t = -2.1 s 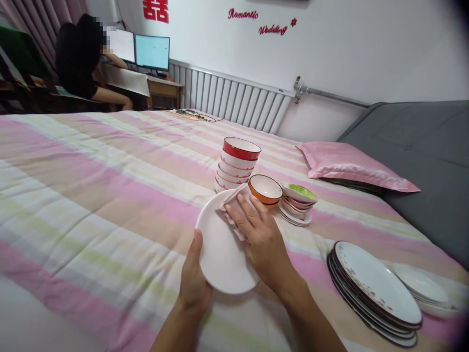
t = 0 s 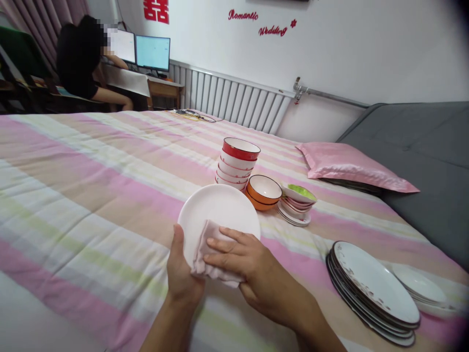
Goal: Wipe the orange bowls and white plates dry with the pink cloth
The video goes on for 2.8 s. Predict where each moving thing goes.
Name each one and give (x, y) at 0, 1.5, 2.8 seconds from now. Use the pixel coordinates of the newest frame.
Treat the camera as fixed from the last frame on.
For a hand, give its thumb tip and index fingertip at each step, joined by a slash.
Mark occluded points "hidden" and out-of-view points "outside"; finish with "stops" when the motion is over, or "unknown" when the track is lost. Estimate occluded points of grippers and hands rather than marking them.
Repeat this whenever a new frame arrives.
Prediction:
white round plate: (219, 231) (209, 228) (198, 224)
pink cloth: (215, 254) (248, 208) (234, 209)
left hand: (180, 223)/(208, 216) (159, 222)/(184, 208) (149, 224)/(171, 205)
right hand: (236, 270)/(201, 261) (259, 230)/(238, 205) (253, 235)/(231, 210)

